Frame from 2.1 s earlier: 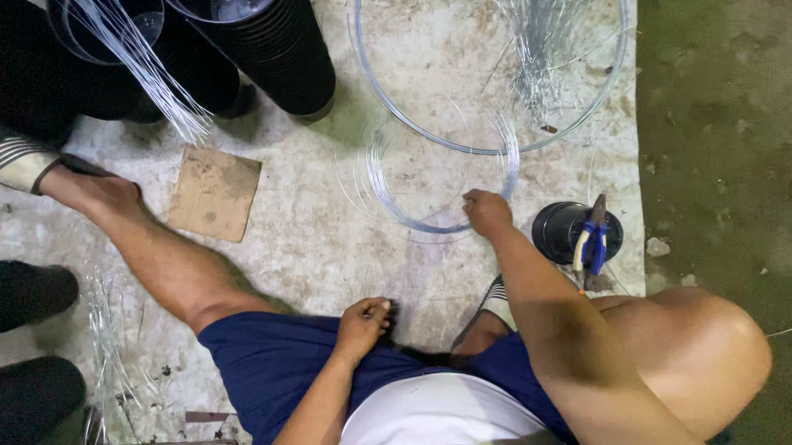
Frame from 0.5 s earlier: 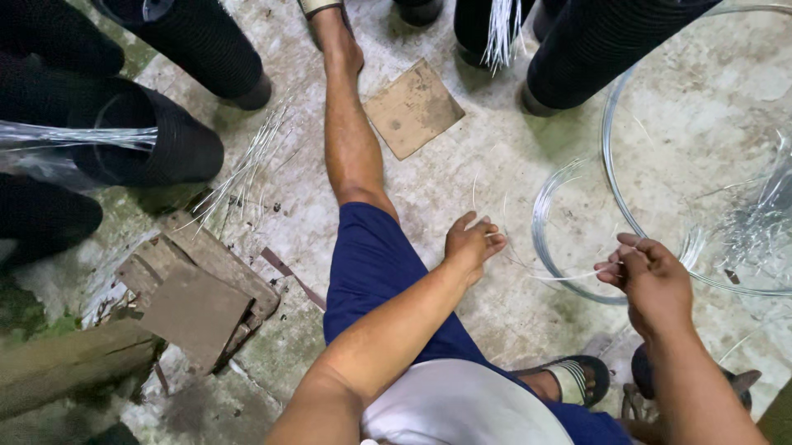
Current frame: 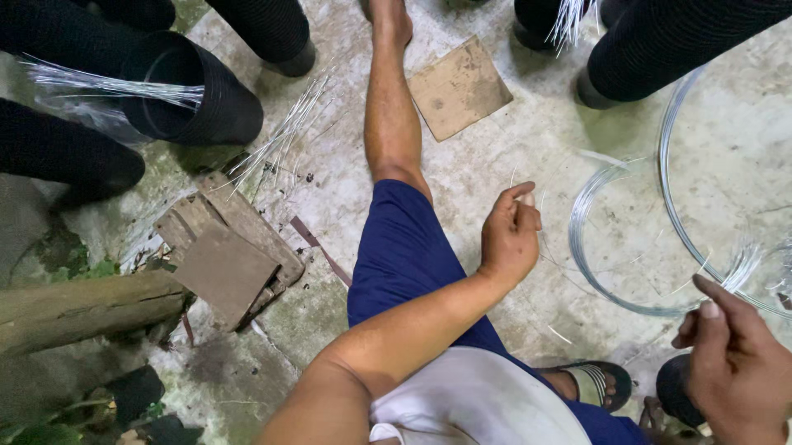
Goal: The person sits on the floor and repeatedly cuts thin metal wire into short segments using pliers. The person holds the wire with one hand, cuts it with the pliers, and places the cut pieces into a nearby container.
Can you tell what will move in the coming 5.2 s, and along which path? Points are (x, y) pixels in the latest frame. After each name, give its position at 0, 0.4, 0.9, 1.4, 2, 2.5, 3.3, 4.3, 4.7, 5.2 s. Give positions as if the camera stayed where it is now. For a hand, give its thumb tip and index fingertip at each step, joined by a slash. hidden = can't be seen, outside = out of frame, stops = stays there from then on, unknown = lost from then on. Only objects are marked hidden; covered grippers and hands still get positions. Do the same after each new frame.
thin silver wire strand: (594, 294) (601, 304) (582, 295) (569, 276) (593, 260) (624, 275) (559, 276) (578, 287) (609, 310) (637, 295)
left hand: (532, 203)/(534, 192) (523, 231)/(508, 227) (489, 210)/(503, 206) (541, 210)/(552, 203) (592, 241)/(600, 237) (610, 272)/(614, 264) (576, 222)/(589, 224) (502, 209)/(522, 207) (485, 227)/(504, 235) (516, 206)/(535, 205)
right hand: (711, 312)/(704, 288) (788, 309)/(781, 293) (759, 303)/(777, 281) (626, 297)/(616, 280) (593, 291)/(598, 270) (639, 279)/(655, 254) (558, 306)/(560, 288) (653, 338)/(660, 335) (707, 374)/(728, 376) (695, 357)/(699, 353)

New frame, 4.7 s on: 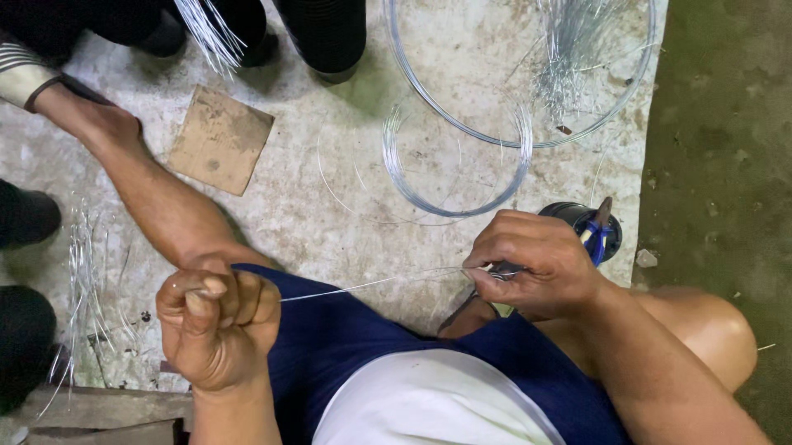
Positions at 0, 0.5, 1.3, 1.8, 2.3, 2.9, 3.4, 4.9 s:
thin silver wire strand: (359, 286) (386, 248) (398, 230) (411, 235) (405, 233) (418, 249) (427, 266) (435, 267)
left hand: (194, 305)/(220, 296) (217, 260)/(236, 245) (436, 252)/(430, 239) (429, 247)/(431, 245) (429, 247)/(431, 243) (426, 251)/(428, 244) (430, 263)/(430, 280) (438, 266)/(433, 286)
right hand: (471, 270)/(475, 264) (470, 254)/(471, 249) (446, 247)/(447, 244) (441, 253)/(438, 251) (445, 247)/(444, 250) (439, 250)/(438, 250) (455, 309)/(445, 271) (459, 311)/(450, 270)

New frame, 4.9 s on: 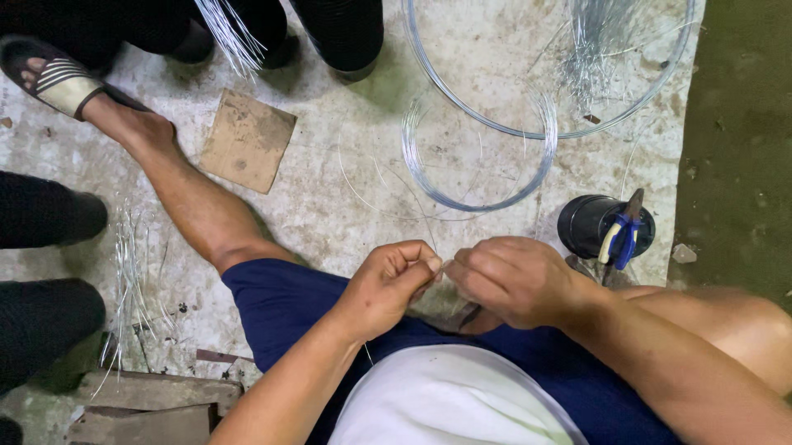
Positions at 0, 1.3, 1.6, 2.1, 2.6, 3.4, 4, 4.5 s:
thin silver wire strand: (438, 265) (438, 273) (432, 256) (436, 254) (431, 241) (414, 202) (302, 245) (275, 256)
left hand: (441, 264)/(437, 284) (441, 275)/(440, 292) (429, 259)/(426, 224) (443, 262)/(449, 259) (446, 237)/(453, 242) (422, 198)/(422, 187) (298, 198)/(315, 190) (269, 208)/(287, 201)
right hand: (463, 309)/(451, 268) (451, 285)/(455, 277) (450, 266)/(450, 256) (469, 261)/(467, 253) (476, 222)/(469, 223) (451, 201)/(446, 207) (306, 96)/(313, 95) (252, 52)/(263, 55)

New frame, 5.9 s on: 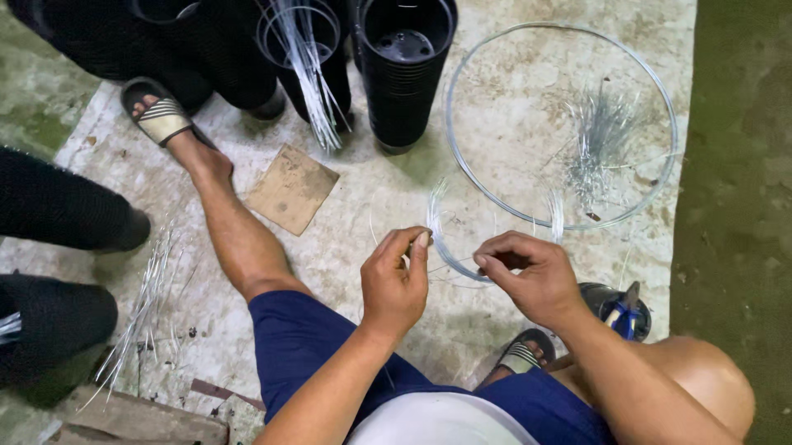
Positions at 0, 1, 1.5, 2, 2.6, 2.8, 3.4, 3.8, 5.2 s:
thin silver wire strand: (402, 278) (447, 272) (434, 274) (445, 273) stops
thin silver wire strand: (433, 250) (457, 264) (441, 270) (451, 269) stops
left hand: (422, 238)/(426, 234) (480, 248)/(481, 238) (470, 254)/(479, 238) (471, 263)/(474, 252) (474, 270)/(476, 262) (475, 270)/(475, 263) (468, 263)/(473, 263) (471, 256)/(474, 256) (474, 259)/(474, 257)
right hand: (480, 261)/(479, 255) (508, 240)/(498, 237) (502, 241)/(493, 240) (503, 251)/(489, 246) (497, 252)/(494, 253) (496, 255)/(493, 256) (496, 264)/(497, 256) (487, 269)/(489, 260) (487, 272)/(486, 265)

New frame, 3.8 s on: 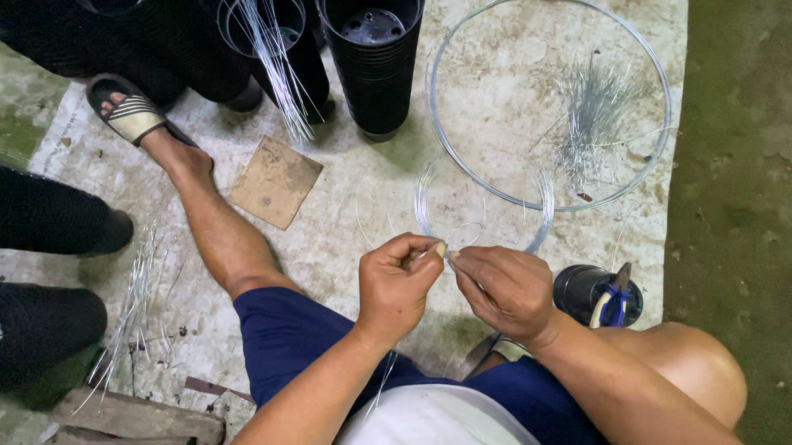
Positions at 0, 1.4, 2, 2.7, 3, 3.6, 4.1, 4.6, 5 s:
thin silver wire strand: (415, 272) (419, 269) (423, 274) (424, 291) (422, 291) (417, 274) (414, 276) (419, 296) (413, 293)
thin silver wire strand: (421, 267) (425, 264) (429, 270) (430, 288) (429, 288) (423, 270) (420, 272) (425, 294) (419, 290)
left hand: (442, 253)/(446, 252) (443, 256)/(444, 254) (450, 258)/(451, 250) (450, 287)/(456, 278) (450, 287)/(454, 278) (440, 261)/(440, 251) (433, 262)/(433, 256) (443, 299)/(449, 295) (438, 286)/(441, 283)
right hand: (457, 266)/(456, 258) (458, 268)/(457, 262) (468, 263)/(462, 252) (470, 268)/(466, 273) (464, 274)/(458, 280) (455, 268)/(449, 261) (461, 283)/(449, 258) (461, 283)/(460, 285) (455, 284)/(452, 289)

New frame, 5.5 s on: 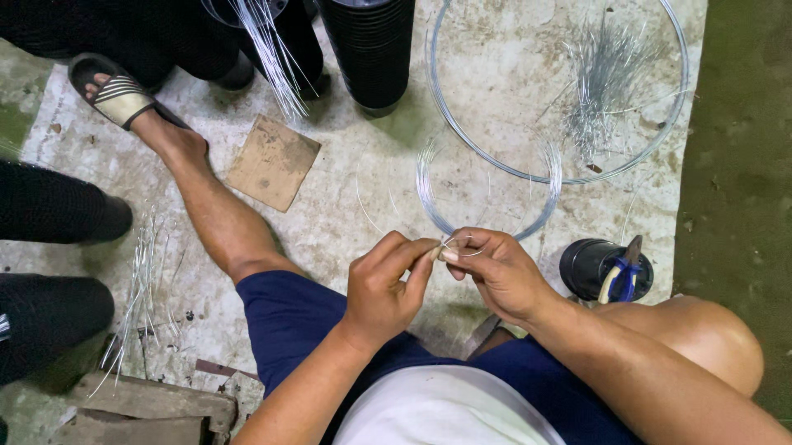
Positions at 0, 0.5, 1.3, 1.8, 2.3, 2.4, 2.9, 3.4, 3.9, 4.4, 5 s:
thin silver wire strand: (408, 269) (401, 266) (407, 275) (414, 284) (405, 281) (404, 282) (404, 282) (410, 290) (409, 286) (404, 280) (400, 286)
thin silver wire strand: (415, 265) (407, 263) (413, 272) (420, 281) (411, 280) (410, 280) (410, 281) (416, 289) (415, 285) (410, 277) (406, 286)
left hand: (430, 253)/(433, 243) (420, 249)/(423, 239) (433, 266)/(433, 259) (437, 280)/(441, 270) (425, 282)/(430, 267) (426, 283)/(431, 268) (431, 286)/(433, 274) (434, 300)/(443, 285) (432, 289)/(435, 277) (431, 276)/(430, 270) (426, 299)/(428, 286)
right hand: (452, 256)/(447, 257) (443, 260)/(437, 265) (449, 264)/(446, 255) (453, 266)/(453, 273) (457, 262)/(453, 276) (455, 266)/(454, 278) (458, 265)/(457, 277) (461, 280)/(462, 288) (451, 266)/(452, 281) (449, 276)/(450, 260) (448, 292)/(449, 277)

